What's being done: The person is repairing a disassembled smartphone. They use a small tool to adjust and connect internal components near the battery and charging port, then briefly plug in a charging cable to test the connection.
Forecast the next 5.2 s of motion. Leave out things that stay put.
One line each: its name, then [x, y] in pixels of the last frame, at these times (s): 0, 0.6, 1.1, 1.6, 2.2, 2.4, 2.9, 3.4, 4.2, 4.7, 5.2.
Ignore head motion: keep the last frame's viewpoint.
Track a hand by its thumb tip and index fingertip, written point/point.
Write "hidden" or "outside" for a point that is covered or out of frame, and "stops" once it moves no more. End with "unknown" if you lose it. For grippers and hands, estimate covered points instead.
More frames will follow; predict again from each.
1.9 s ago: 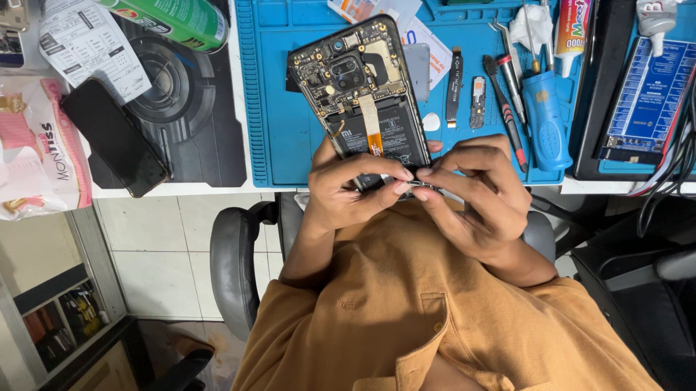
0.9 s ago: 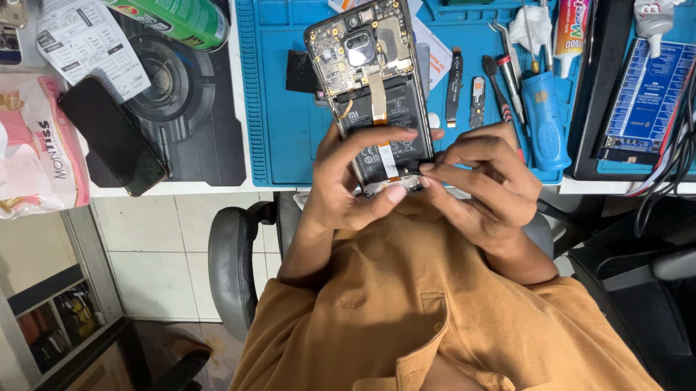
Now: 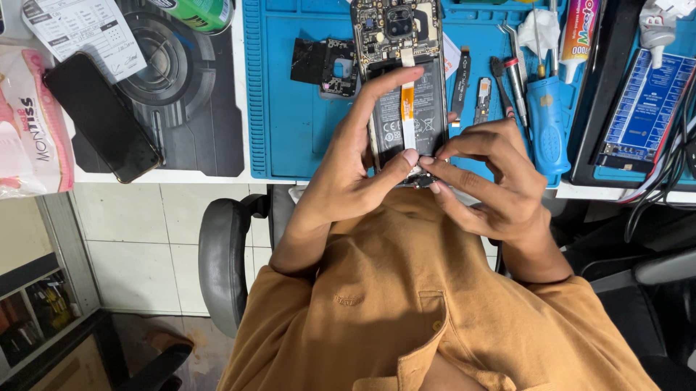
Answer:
disassembled smartphone: [402, 85] [406, 85] [424, 85] [427, 89] [427, 91] [425, 91] [425, 94] stops
left hand: [416, 155]/[409, 84] [420, 152]/[419, 83] [423, 158]/[420, 85] [423, 178]/[416, 81] [428, 180]/[417, 81] [426, 179]/[414, 81] [420, 175]/[416, 85] [416, 181]/[417, 91] [418, 177]/[418, 90] [415, 174]/[415, 92] [414, 173]/[413, 89]
right hand: [434, 182]/[431, 162] [454, 193]/[428, 168] [449, 173]/[440, 155] [464, 167]/[441, 159] [450, 174]/[438, 160] [445, 172]/[439, 160] [448, 175]/[439, 163] [447, 180]/[440, 163] [435, 186]/[435, 164] stops

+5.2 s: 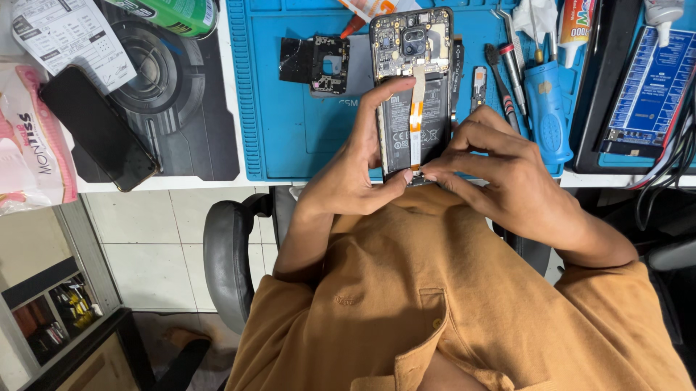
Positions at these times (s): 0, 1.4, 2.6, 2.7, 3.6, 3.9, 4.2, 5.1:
disassembled smartphone: [413, 96] [420, 101] [420, 66] [419, 65] [423, 58] [426, 58] [424, 54] [415, 62]
left hand: [408, 173]/[401, 87] [421, 184]/[406, 88] [448, 168]/[386, 28] [446, 169]/[377, 24] [438, 165]/[322, 19] [432, 171]/[329, 17] [430, 165]/[327, 14] [454, 157]/[315, 44]
right hand: [433, 184]/[426, 164] [451, 190]/[432, 177] [464, 155]/[505, 81] [471, 161]/[511, 83] [489, 168]/[534, 79] [490, 170]/[530, 74] [489, 165]/[528, 77] [471, 154]/[510, 82]

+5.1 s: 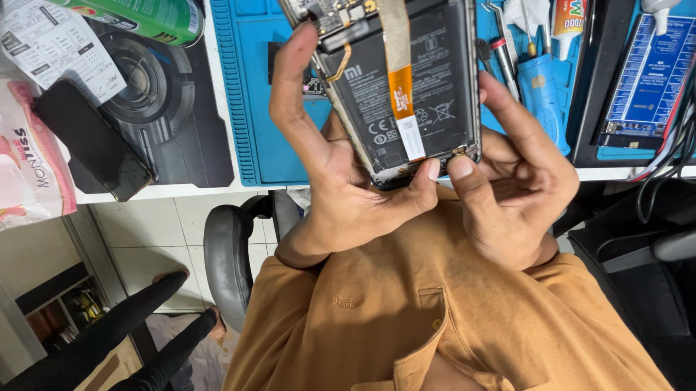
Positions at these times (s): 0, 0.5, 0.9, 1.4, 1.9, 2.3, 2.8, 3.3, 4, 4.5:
disassembled smartphone: [397, 63] [392, 56] [389, 48] [395, 61] [411, 99] [419, 110] [429, 111] [432, 116] [491, 102] [543, 106]
left hand: [440, 158]/[291, 51] [434, 158]/[262, 34] [441, 170]/[422, 116] [436, 158]/[437, 143] [432, 156]/[421, 153] [438, 149]/[419, 151] [445, 161]/[431, 152] [446, 138]/[437, 142] [494, 117]/[471, 112] [552, 129]/[531, 116]
right hand: [459, 153]/[498, 77] [462, 142]/[496, 58] [464, 131]/[482, 54] [470, 134]/[482, 67] [480, 161]/[492, 102] [454, 175]/[487, 128] [454, 157]/[463, 143] [453, 154]/[466, 133] [677, 107]/[669, 109] [556, 126]/[557, 126]

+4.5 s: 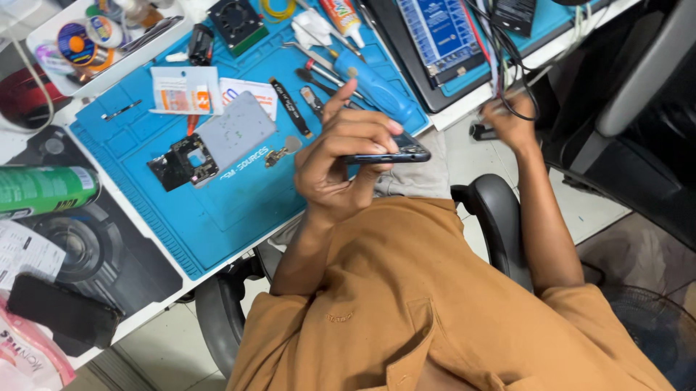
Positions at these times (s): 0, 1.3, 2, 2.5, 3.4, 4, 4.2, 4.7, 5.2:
disassembled smartphone: [381, 139] [407, 162] [394, 154] [400, 163] [381, 152] [372, 159] [367, 151] [370, 139] [311, 207]
white charging cable: [522, 87] [635, 223] [601, 215] [607, 227] [575, 270] [595, 275] [603, 258] [624, 232] [503, 243]
left hand: [395, 155]/[378, 149] [431, 180]/[422, 183] [435, 166]/[430, 167] [431, 173]/[431, 177] [427, 237]/[433, 253] [422, 225]/[422, 219] [422, 208]/[417, 204] [409, 167]/[414, 177] [363, 274]/[369, 304]
right hand: [481, 99]/[482, 99] [505, 217]/[530, 211] [473, 187]/[466, 183] [472, 199]/[472, 192] [451, 262]/[458, 261] [416, 223]/[440, 210] [415, 211]/[443, 193] [446, 178]/[452, 174] [452, 251]/[414, 230]

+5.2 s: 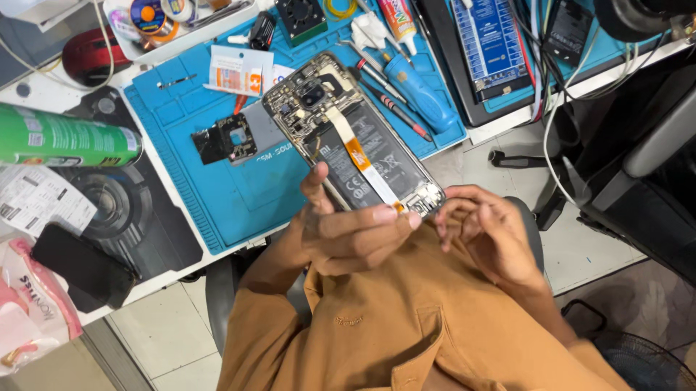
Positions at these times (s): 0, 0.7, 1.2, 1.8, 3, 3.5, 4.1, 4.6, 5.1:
disassembled smartphone: [353, 143] [334, 132] [327, 109] [300, 115] [268, 113] [276, 108] [289, 109] [308, 101] [324, 99]
black flex ribbon cable: [375, 35] [375, 35] [375, 35] [375, 35] [375, 35] [374, 107] [381, 102] [344, 124] [298, 131]
left hand: [398, 213]/[403, 237] [384, 214]/[389, 223] [350, 214]/[275, 144] [351, 162]/[325, 134] [318, 156]/[267, 114] [328, 152]/[281, 111] [339, 163]/[291, 112] [350, 161]/[306, 110] [362, 167]/[317, 112]
right hand: [485, 208]/[446, 195] [416, 187]/[402, 173] [402, 169]/[395, 150] [371, 162]/[360, 129] [388, 147]/[382, 136] [397, 107]/[411, 86] [397, 92]/[406, 88] [401, 102]/[409, 98] [348, 106]/[356, 102]

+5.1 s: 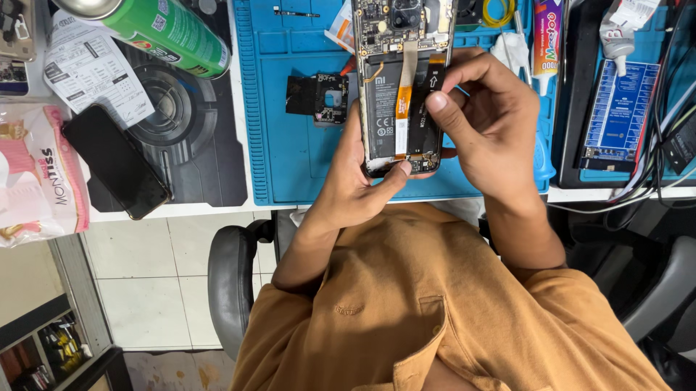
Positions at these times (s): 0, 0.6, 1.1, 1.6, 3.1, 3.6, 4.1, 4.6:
disassembled smartphone: [402, 78] [408, 79] [403, 79] [396, 78] [396, 81] [403, 81] [447, 120] [459, 149]
black flex ribbon cable: [428, 109] [432, 107] [431, 97] [423, 95] [422, 96] [435, 99] [469, 135] [470, 151]
left hand: [407, 163]/[387, 88] [413, 174]/[395, 95] [411, 160]/[392, 94] [405, 159]/[380, 91] [408, 159]/[387, 99] [417, 164]/[395, 97] [437, 187]/[412, 146] [434, 189]/[414, 164]
right hand: [430, 98]/[440, 97] [432, 97]/[445, 94] [429, 108]/[445, 88] [423, 144]/[452, 86] [418, 157]/[436, 104] [437, 153]/[446, 94] [478, 114]/[476, 96] [486, 149]/[489, 124]

